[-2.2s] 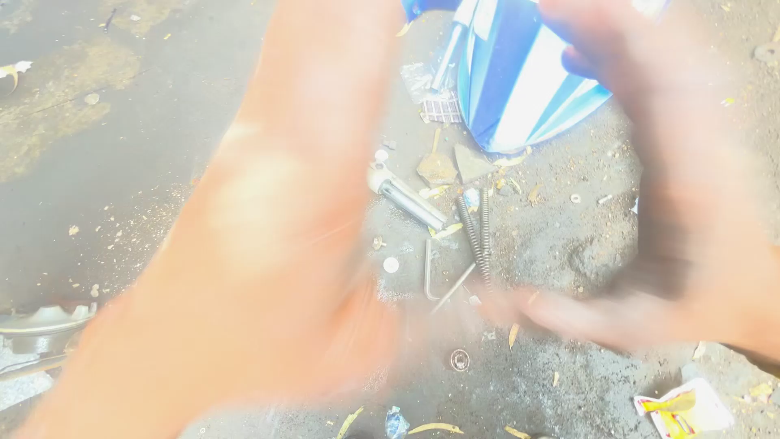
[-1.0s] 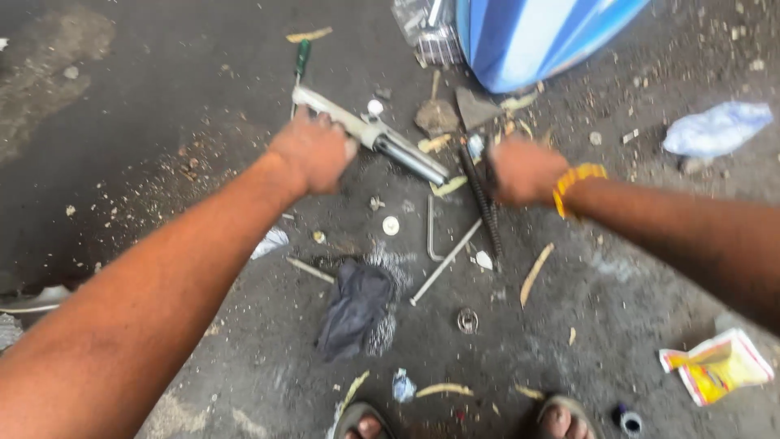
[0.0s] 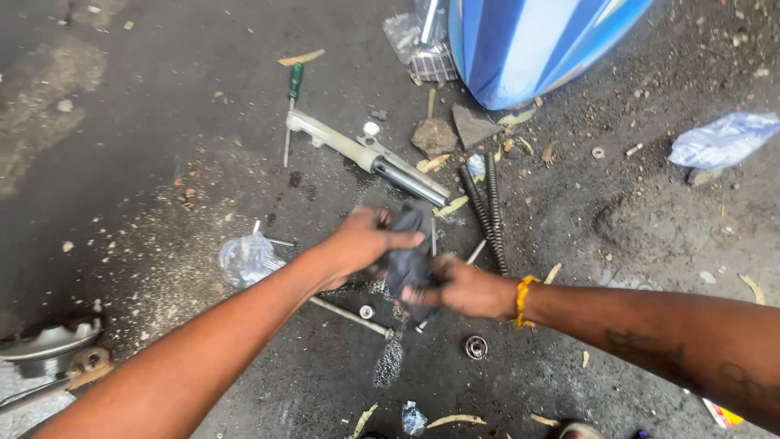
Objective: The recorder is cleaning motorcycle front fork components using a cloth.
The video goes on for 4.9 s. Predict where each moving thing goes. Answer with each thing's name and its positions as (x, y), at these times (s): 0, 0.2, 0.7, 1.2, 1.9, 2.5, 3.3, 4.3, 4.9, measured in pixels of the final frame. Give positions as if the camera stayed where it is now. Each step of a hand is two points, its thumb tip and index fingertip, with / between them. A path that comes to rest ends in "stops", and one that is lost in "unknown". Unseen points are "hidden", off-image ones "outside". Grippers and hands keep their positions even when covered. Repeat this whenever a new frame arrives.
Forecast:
dark grey cloth: (411, 259) (421, 233) (462, 233) (477, 236) (593, 184) (586, 213) (536, 215) (478, 191) (453, 199)
white and chrome fork leg: (363, 156) (363, 156) (363, 156) (363, 156) (363, 156) (357, 168) (317, 53) (205, 2) outside
left hand: (411, 255)/(401, 247) (414, 210)/(407, 216) (458, 201)/(452, 209) (473, 213)/(463, 204) (415, 217)/(417, 198) (393, 205)/(423, 190) (390, 157)/(389, 138) (338, 119)/(337, 109) (340, 100)/(350, 96)
right hand: (406, 305)/(402, 292) (435, 246)/(430, 247) (482, 198)/(481, 210) (500, 210)/(514, 213) (665, 117)/(654, 109) (652, 181)/(643, 168) (564, 256)/(562, 239) (491, 277)/(535, 259) (490, 272)/(510, 255)

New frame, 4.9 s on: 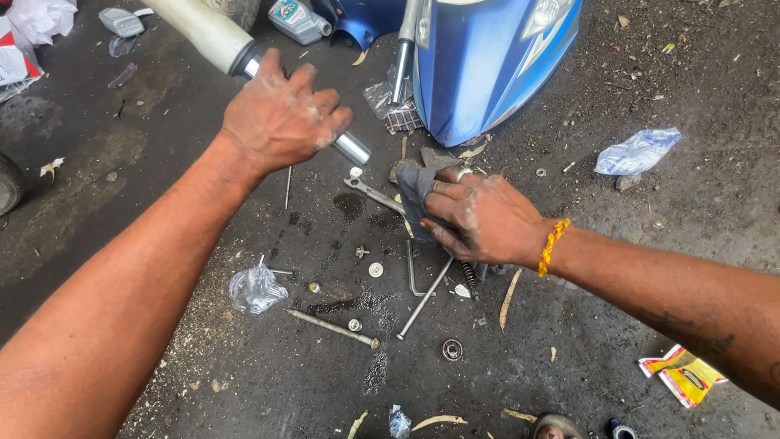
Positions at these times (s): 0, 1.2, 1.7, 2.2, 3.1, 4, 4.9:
dark grey cloth: (418, 198) (409, 244) (384, 161) (405, 207) (471, 140) (389, 199) (336, 223)
white and chrome fork leg: (232, 51) (237, 73) (265, 157) (266, 196) (317, 179) (341, 180) (249, 195)
left hand: (321, 116)/(328, 114) (339, 122)/(337, 122) (345, 138)/(348, 135) (348, 186)/(342, 173) (297, 125)/(287, 110) (307, 104)/(295, 82) (168, 132)/(135, 99)
right hand: (429, 225)/(444, 213) (436, 199)/(428, 178) (414, 162)/(387, 122) (421, 106)/(443, 109) (460, 72)/(444, 46) (430, 231)/(377, 192) (338, 228)/(327, 204)

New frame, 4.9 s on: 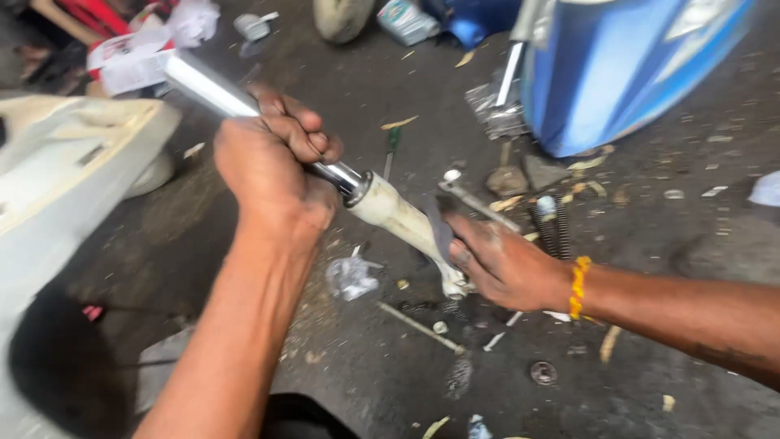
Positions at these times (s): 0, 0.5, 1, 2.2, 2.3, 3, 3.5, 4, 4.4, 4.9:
dark grey cloth: (444, 232) (386, 239) (373, 224) (412, 252) (385, 238) (397, 218) (385, 244) (391, 253) (382, 250) (461, 272)
white and chrome fork leg: (368, 198) (363, 223) (361, 204) (349, 209) (367, 214) (374, 210) (371, 216) (364, 228) (340, 221) (304, 198)
left hand: (311, 138)/(290, 110) (330, 184)/(302, 156) (337, 174)/(310, 144) (285, 151)/(252, 126) (307, 155)/(275, 132) (333, 165)/(307, 133) (356, 171)/(335, 140) (304, 163)/(282, 133) (248, 146)/(239, 129) (155, 119)/(177, 129)
right hand: (446, 236)/(436, 211) (400, 232)/(399, 229) (383, 218)/(382, 198) (416, 260)/(415, 251) (397, 238)/(399, 235) (416, 214)/(427, 237) (399, 237)/(404, 236) (390, 275)/(391, 232) (383, 264)/(381, 209) (449, 227)/(451, 236)

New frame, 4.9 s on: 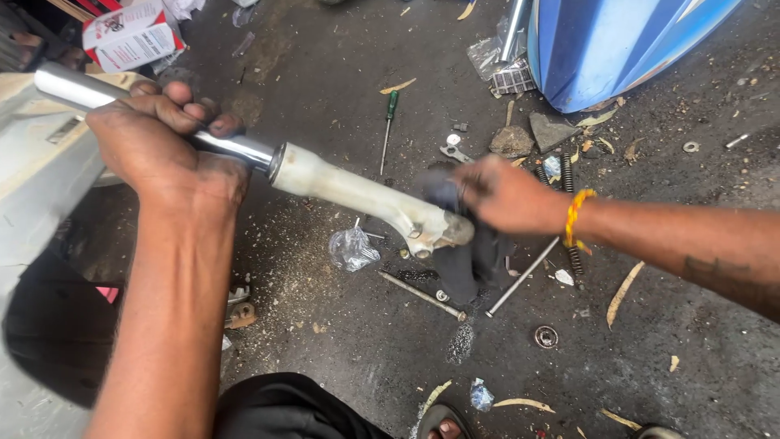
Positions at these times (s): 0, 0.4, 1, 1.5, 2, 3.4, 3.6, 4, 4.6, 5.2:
dark grey cloth: (463, 238) (434, 178) (443, 231) (439, 216) (412, 289) (473, 213) (461, 175) (416, 165) (488, 198) (518, 231)
white and chrome fork leg: (292, 168) (302, 163) (302, 173) (330, 177) (386, 199) (341, 163) (334, 165) (373, 188) (381, 198) (371, 196)
left hand: (123, 90)/(148, 100) (121, 80)/(161, 85) (120, 89)/(162, 95) (211, 101)/(204, 84) (315, 118)/(300, 88) (362, 149)/(353, 149) (356, 155)/(346, 151) (392, 201)/(376, 191) (375, 210)/(376, 195) (369, 224)/(371, 200)
right hand: (448, 192)/(452, 202) (449, 142)/(434, 173) (451, 231)/(445, 224) (434, 227)/(437, 222) (395, 254)/(404, 217) (450, 146)/(442, 168) (463, 90)/(457, 111) (459, 198)/(469, 194) (492, 200)/(529, 190) (476, 196)/(492, 176)

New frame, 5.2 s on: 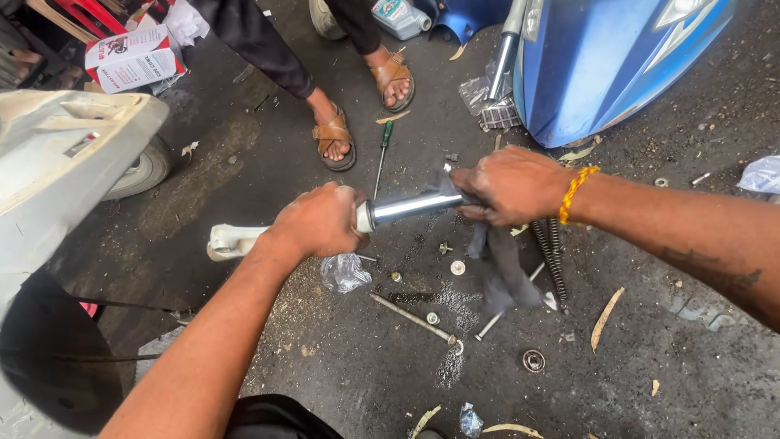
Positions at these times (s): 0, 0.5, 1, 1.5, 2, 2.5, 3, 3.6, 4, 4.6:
dark grey cloth: (500, 254) (483, 279) (509, 259) (507, 275) (556, 183) (528, 192) (512, 178) (471, 245) (476, 273) (494, 272)
white and chrome fork leg: (361, 217) (392, 228) (378, 229) (380, 222) (324, 199) (321, 200) (323, 195) (358, 207) (390, 230) (383, 232)
left hand: (358, 244)/(360, 221) (387, 244)/(384, 227) (367, 247)/(368, 229) (377, 237)/(383, 219) (321, 213)/(330, 197) (328, 211)/(336, 189) (339, 205)/(343, 184) (348, 196)/(363, 191) (381, 219)/(387, 208) (367, 229)/(386, 217)
right hand: (460, 220)/(475, 202) (439, 244)/(448, 228) (476, 224)/(478, 212) (479, 224)/(476, 205) (549, 133)/(545, 145) (514, 156)/(502, 143) (505, 137)/(501, 138) (465, 238)/(461, 203) (467, 255)/(467, 235) (488, 262)/(494, 248)

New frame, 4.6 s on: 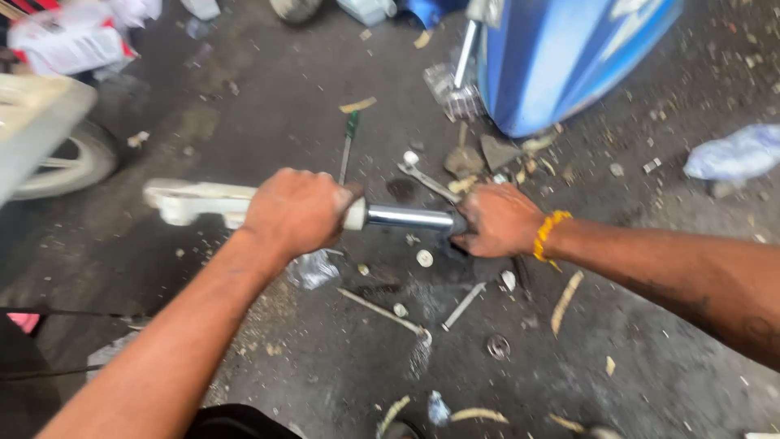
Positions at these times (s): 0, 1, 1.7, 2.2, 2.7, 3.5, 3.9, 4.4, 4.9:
dark grey cloth: (463, 250) (433, 276) (436, 291) (484, 231) (580, 64) (574, 81) (656, 43) stops
white and chrome fork leg: (350, 213) (370, 234) (359, 237) (312, 232) (371, 290) (461, 230) stops
white and chrome fork leg: (475, 15) (475, 15) (475, 15) (475, 15) (475, 15) (475, 15) (475, 15) outside outside
left hand: (331, 210)/(351, 197) (349, 238)/(360, 216) (345, 256)/(367, 230) (298, 250)/(308, 233) (374, 314)/(372, 284) (436, 171)/(444, 159) (481, 69)/(483, 65) (486, 32)/(477, 24) (448, 26)/(450, 29)
right hand: (457, 241)/(463, 226) (396, 263)/(414, 232) (430, 263)/(445, 247) (517, 174)/(522, 168) (602, 2)/outside (568, 111)/(567, 105) (564, 106)/(566, 105) (510, 141)/(514, 146) (503, 144)/(503, 148)

